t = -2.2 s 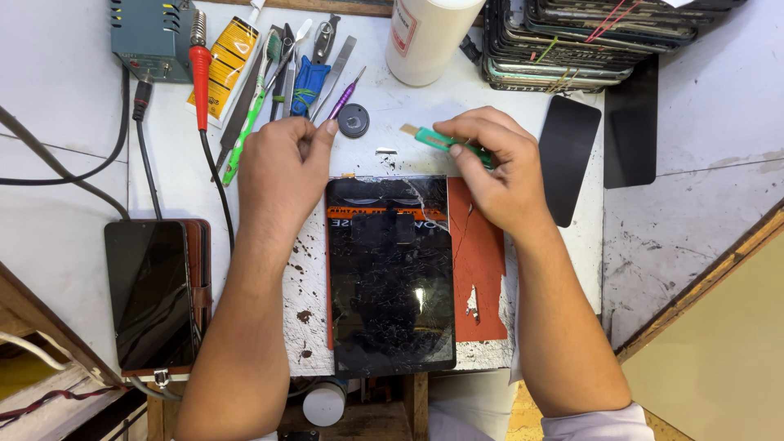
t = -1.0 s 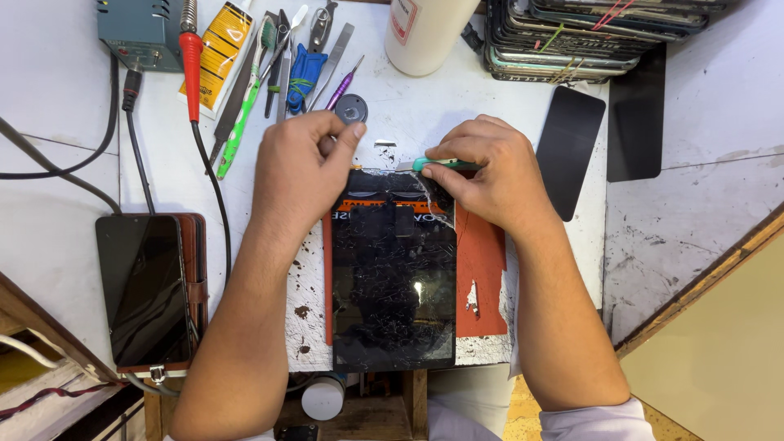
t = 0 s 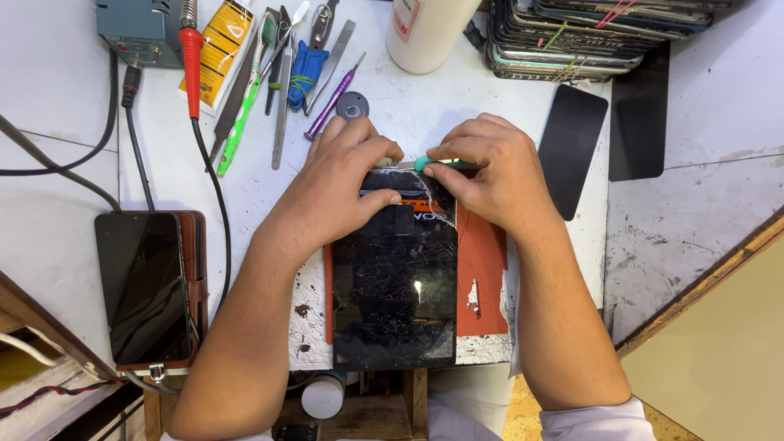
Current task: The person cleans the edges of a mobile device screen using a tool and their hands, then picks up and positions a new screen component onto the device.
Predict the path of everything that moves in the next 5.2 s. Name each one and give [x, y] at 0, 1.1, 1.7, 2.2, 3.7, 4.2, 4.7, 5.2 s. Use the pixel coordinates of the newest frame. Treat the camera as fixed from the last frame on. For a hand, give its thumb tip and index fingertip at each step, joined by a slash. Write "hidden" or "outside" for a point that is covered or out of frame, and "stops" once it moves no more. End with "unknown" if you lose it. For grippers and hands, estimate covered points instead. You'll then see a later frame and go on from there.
green utility knife: [448, 163] [442, 167] [448, 161] [451, 156] [447, 145] [454, 146] [462, 141] [460, 155]
left hand: [398, 205]/[396, 158] [398, 202]/[394, 164] [395, 186]/[389, 156] [394, 150]/[392, 141] [371, 142]/[372, 129] [386, 154]/[382, 144] [394, 140]/[389, 133] [406, 132]/[384, 137]
right hand: [430, 172]/[432, 158] [426, 172]/[429, 162] [427, 167]/[435, 155] [445, 150]/[450, 146] [440, 150]/[438, 134] [443, 153]/[444, 138] [451, 149]/[455, 131] [444, 163]/[444, 150]

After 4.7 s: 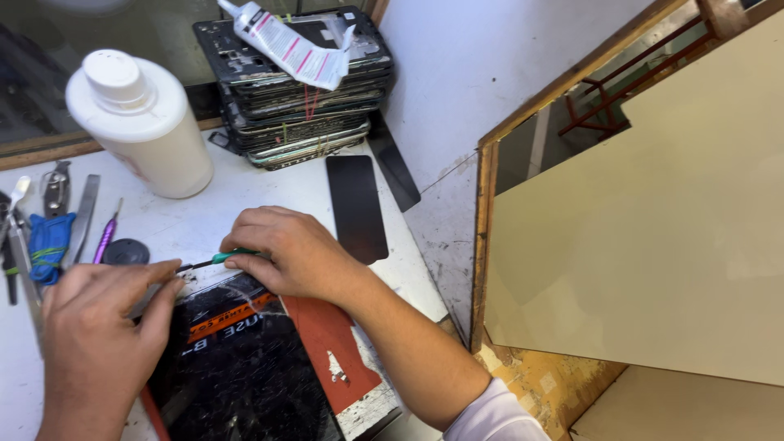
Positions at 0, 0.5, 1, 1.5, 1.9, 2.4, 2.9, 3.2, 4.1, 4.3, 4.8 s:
green utility knife: [240, 256] [246, 267] [244, 272] [244, 265] [231, 265] [229, 281] [231, 269] [231, 271] [234, 269] [225, 281] [226, 274]
left hand: [181, 281]/[174, 277] [186, 271]/[170, 283] [178, 268]/[181, 263] [189, 268]/[192, 254] [201, 262]/[189, 242] [200, 284]/[188, 285] [168, 269]/[139, 302] [146, 260]/[115, 304] [140, 261]/[124, 290] [133, 264]/[131, 291] [156, 267]/[147, 297]
right hand: [232, 267]/[230, 251] [235, 280]/[229, 270] [233, 285]/[224, 272] [236, 277]/[230, 263] [221, 279]/[216, 265] [215, 297]/[210, 278] [219, 284]/[212, 264] [217, 288]/[213, 267] [215, 286]/[209, 270] [212, 292]/[205, 280] [212, 285]/[201, 275]

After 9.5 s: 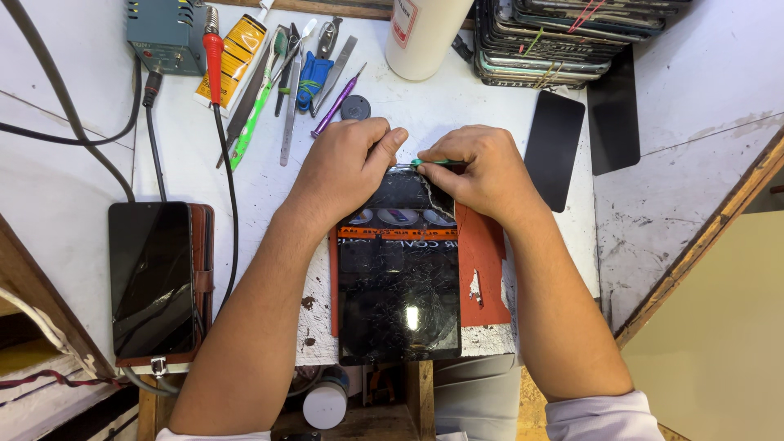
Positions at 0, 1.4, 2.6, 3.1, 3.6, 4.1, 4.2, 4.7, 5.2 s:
green utility knife: [443, 163] [443, 161] [448, 145] [445, 155] [437, 161] stops
left hand: [404, 133]/[382, 155] [405, 130]/[385, 155] [392, 149]/[398, 133] [389, 142]/[395, 128] [394, 132]/[393, 122] [394, 130]/[393, 125] stops
right hand: [425, 169]/[422, 159] [425, 167]/[424, 157] [434, 147]/[433, 135] [428, 159]/[426, 147] [421, 170]/[418, 157] stops

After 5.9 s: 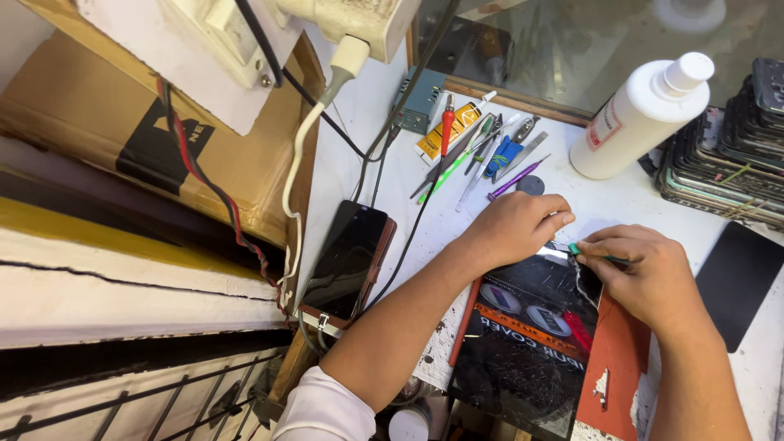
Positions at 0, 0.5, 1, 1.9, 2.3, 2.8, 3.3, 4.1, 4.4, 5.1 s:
green utility knife: [600, 255] [601, 255] [605, 251] [600, 258] [601, 255] [599, 255] [607, 249] [614, 245] [626, 234] [633, 234]
left hand: [570, 219]/[566, 216] [571, 217]/[568, 215] [560, 212]/[563, 213] [553, 217]/[545, 213] [555, 217]/[547, 213] [556, 216]/[546, 213] [557, 222]/[553, 212] [559, 227]/[550, 221] [553, 229]/[544, 222] [563, 221]/[555, 217]
right hand: [589, 262]/[584, 246] [587, 261]/[586, 245] [588, 255]/[592, 248] [586, 259]/[584, 249] [586, 257]/[584, 247] [584, 256]/[582, 248] [596, 249]/[591, 238] [605, 243]/[601, 232] [617, 238]/[616, 223] [617, 240]/[626, 210]

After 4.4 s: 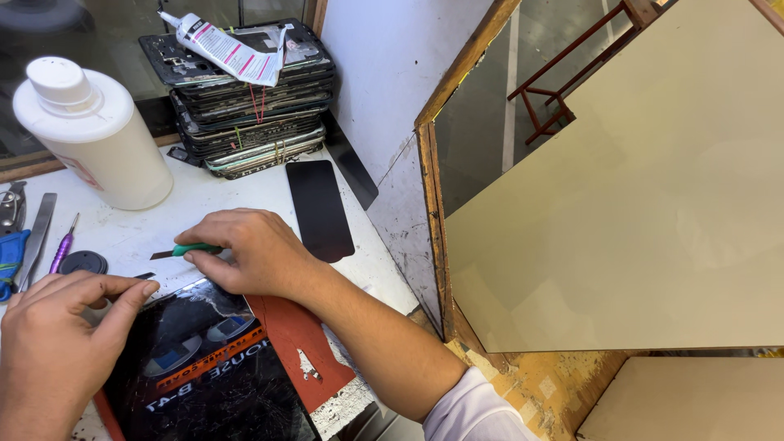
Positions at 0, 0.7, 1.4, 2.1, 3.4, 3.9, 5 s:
green utility knife: [198, 249] [199, 247] [194, 248] [190, 258] [214, 270] [221, 262] [217, 251]
left hand: [146, 293]/[130, 294] [146, 279]/[138, 279] [138, 282]/[139, 278] [133, 286]/[136, 283] [146, 289]/[146, 289] [155, 288]/[158, 284] [152, 275]/[149, 282]
right hand: [190, 260]/[182, 246] [192, 262]/[168, 234] [184, 263]/[184, 242] [181, 272]/[171, 254] [200, 285]/[181, 274] [210, 277]/[193, 267] [209, 270]/[186, 255]

